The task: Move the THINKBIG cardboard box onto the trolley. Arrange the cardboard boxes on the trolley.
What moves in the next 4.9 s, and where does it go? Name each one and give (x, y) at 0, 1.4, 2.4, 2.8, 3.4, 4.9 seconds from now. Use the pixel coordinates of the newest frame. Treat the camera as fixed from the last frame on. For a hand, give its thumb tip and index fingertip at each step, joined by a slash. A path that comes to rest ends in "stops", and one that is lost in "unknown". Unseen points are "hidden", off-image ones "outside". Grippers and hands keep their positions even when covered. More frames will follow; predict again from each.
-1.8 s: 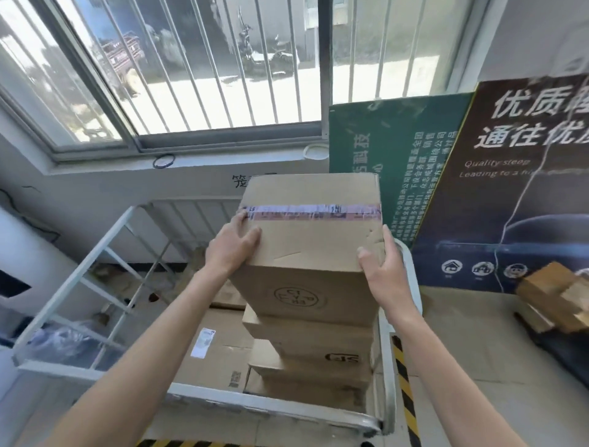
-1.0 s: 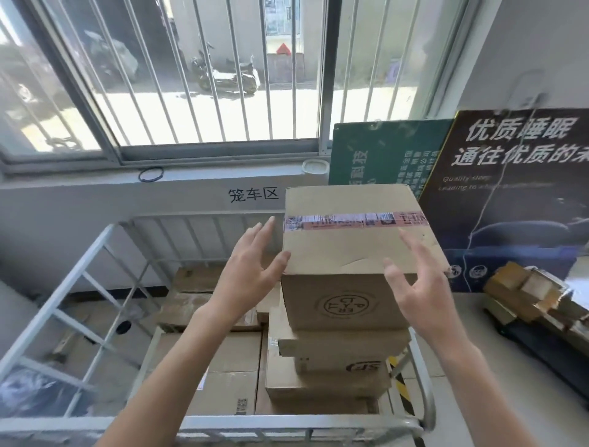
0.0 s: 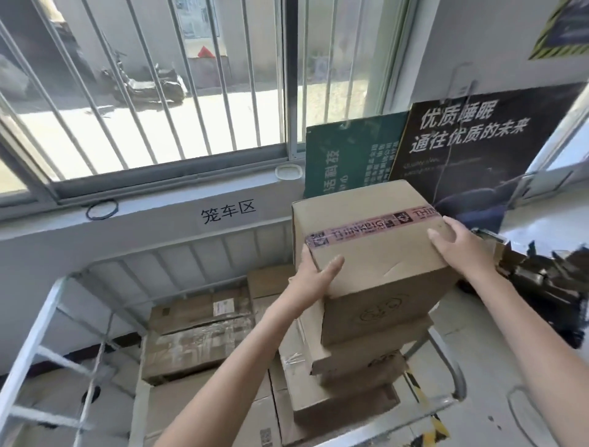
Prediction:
cardboard box with pink THINKBIG tape: (375, 251) (215, 388) (235, 369) (234, 372) (238, 379) (238, 379)
Yeezy 350 shoe box: (368, 348) (368, 348) (368, 348) (368, 348) (368, 348) (170, 325)
left hand: (346, 259)/(316, 240) (191, 413)/(174, 409) (213, 389)/(196, 382) (214, 395)/(195, 388) (284, 316)/(271, 314) (134, 334)/(120, 328)
right hand: (429, 229)/(444, 219) (243, 388)/(260, 371) (257, 378)/(270, 353) (257, 383)/(272, 357) (279, 309)/(282, 290) (200, 313)/(219, 290)

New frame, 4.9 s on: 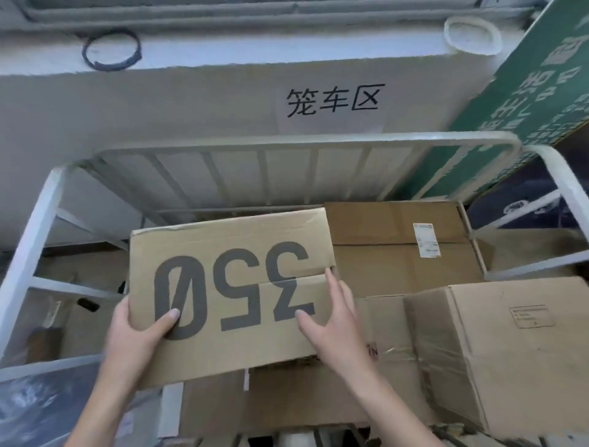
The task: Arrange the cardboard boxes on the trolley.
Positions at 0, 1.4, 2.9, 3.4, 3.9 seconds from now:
Yeezy 350 shoe box: (232, 293) (275, 267) stops
plain cardboard box with small rectangular stamp: (511, 355) (511, 355) (509, 357) (310, 396) (106, 437)
left hand: (177, 312)/(152, 292) (285, 280)/(273, 260) (509, 419)/(413, 341) unknown
right hand: (297, 308)/(328, 264) (344, 290)/(349, 267) outside unknown

